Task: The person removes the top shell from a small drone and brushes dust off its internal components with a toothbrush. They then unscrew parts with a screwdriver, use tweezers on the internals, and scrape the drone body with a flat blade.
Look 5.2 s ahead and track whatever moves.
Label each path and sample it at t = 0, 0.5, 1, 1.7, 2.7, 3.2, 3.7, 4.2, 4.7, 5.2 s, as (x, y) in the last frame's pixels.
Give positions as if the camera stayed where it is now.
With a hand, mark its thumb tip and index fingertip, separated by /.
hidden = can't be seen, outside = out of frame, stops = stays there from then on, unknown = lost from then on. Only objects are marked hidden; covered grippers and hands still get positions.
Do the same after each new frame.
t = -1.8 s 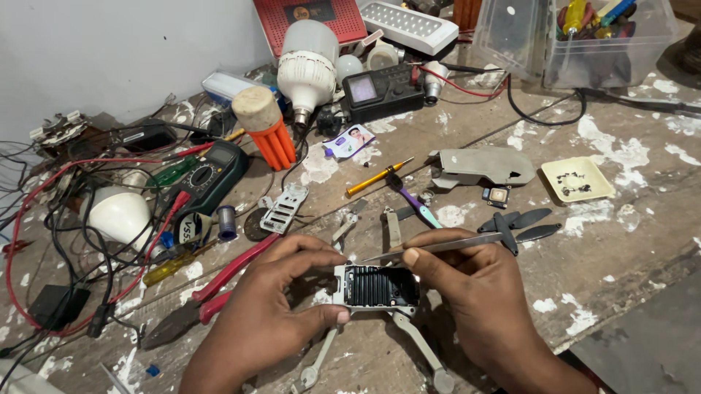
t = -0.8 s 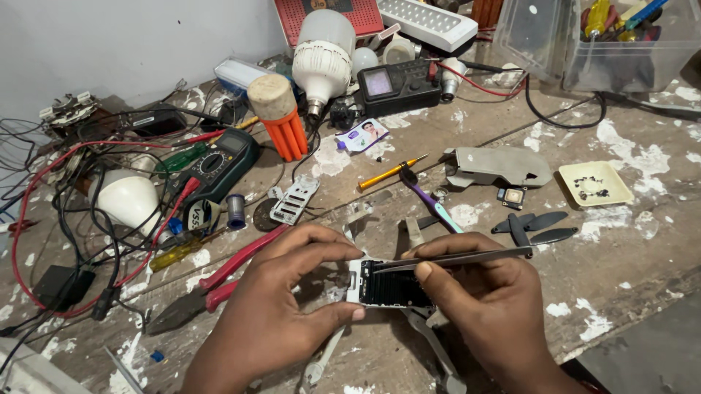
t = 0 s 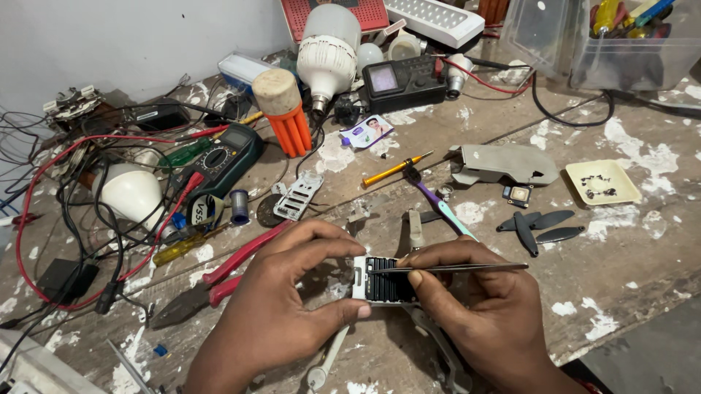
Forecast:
small grey drone body: (395, 281) (394, 282) (393, 281) (391, 282) (391, 283) (392, 282) (391, 271) (399, 256) (406, 234) (405, 203)
metal tweezers: (450, 268) (449, 269) (446, 268) (446, 270) (447, 272) (454, 272) (505, 238) (438, 220) (447, 187) (446, 157)
left hand: (364, 318)/(359, 257) (363, 318)/(358, 257) (366, 319)/(360, 256) (364, 317)/(362, 258) (362, 316)/(359, 256) (364, 317)/(359, 257) (358, 299)/(359, 242) (364, 286)/(364, 228) (377, 270)/(364, 212) (366, 230)/(375, 228)
right hand: (419, 282)/(415, 265) (417, 282)/(413, 266) (416, 281)/(411, 267) (414, 283)/(409, 268) (413, 285)/(409, 267) (419, 284)/(414, 266) (472, 240)/(458, 215) (411, 275)/(408, 209) (415, 254)/(411, 200) (420, 233)/(416, 187)

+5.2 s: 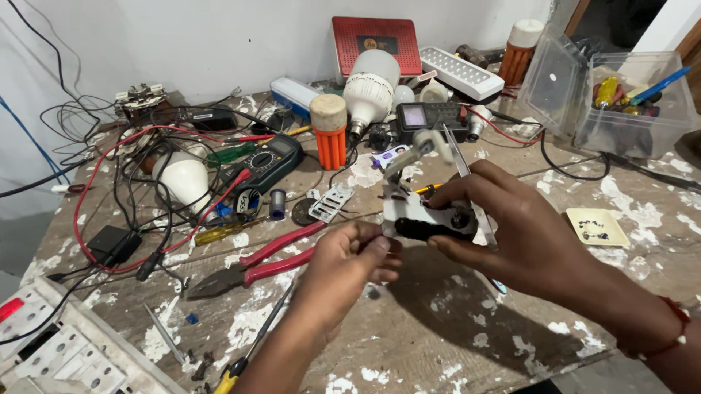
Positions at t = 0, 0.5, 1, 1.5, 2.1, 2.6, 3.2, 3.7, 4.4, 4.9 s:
small grey drone body: (428, 219) (396, 247) (401, 237) (432, 189) (430, 207) (409, 229) (405, 233) (377, 244) (350, 243) (330, 238)
metal tweezers: (468, 184) (476, 177) (485, 169) (494, 161) (491, 206) (471, 228) (470, 238) (468, 256) (516, 278) (473, 259)
left hand: (386, 241)/(393, 241) (336, 224)/(385, 225) (333, 226)/(373, 233) (335, 209)/(380, 221) (388, 228)/(392, 221) (388, 233)/(395, 235) (384, 243)/(390, 240) (370, 237)/(359, 255) (359, 237)/(318, 247) (339, 235)/(292, 241)
right hand: (438, 247)/(439, 206) (416, 281)/(413, 274) (420, 274)/(417, 280) (442, 218)/(461, 171) (449, 217)/(455, 195) (427, 244)/(437, 223) (416, 254)/(435, 232) (434, 272)/(429, 249) (485, 287)/(473, 261) (478, 283)/(446, 243)

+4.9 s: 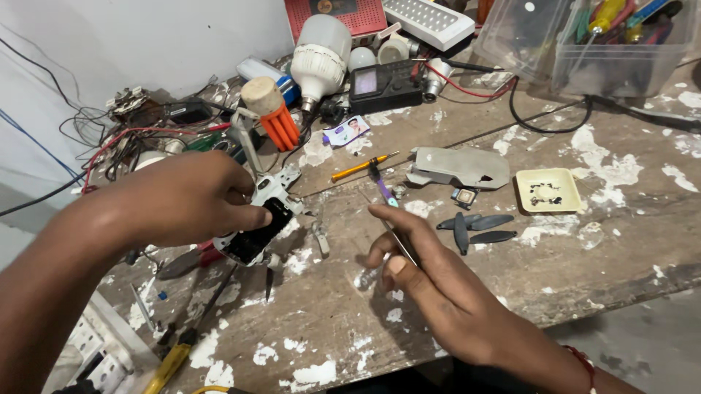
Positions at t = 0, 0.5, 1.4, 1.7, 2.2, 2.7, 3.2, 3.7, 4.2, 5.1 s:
metal tweezers: (394, 235) (348, 231) (343, 224) (340, 222) (342, 223) (342, 225) (344, 227) (344, 227) (342, 229) (340, 232)
left hand: (265, 220)/(222, 229) (268, 223)/(225, 231) (265, 228)/(217, 235) (263, 231)/(212, 239) (261, 232)/(211, 241) (263, 233)/(214, 237) (265, 233)/(220, 241) (265, 234)/(218, 241) (266, 235)/(212, 244) (265, 232)/(211, 242)
right hand: (393, 261)/(372, 220) (349, 240)/(333, 209) (329, 234)/(338, 219) (327, 233)/(334, 218) (326, 235)/(334, 220) (327, 235)/(332, 223) (329, 237)/(333, 224) (328, 236)/(331, 225) (328, 238)/(330, 229) (325, 239)/(328, 232)

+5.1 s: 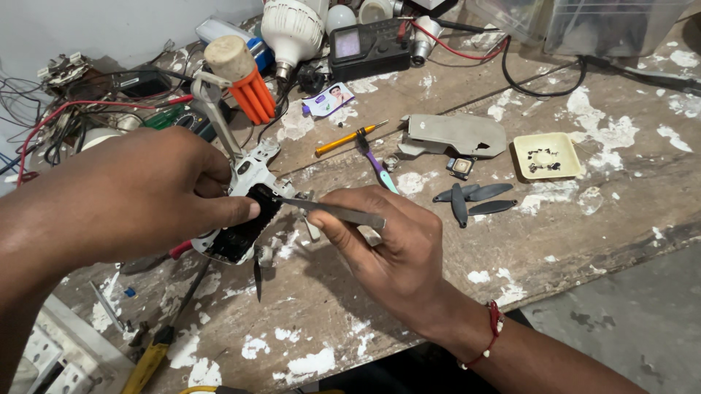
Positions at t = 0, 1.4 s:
metal tweezers: (332, 210) (323, 222)
right hand: (316, 218)/(318, 211) (310, 236)/(310, 213)

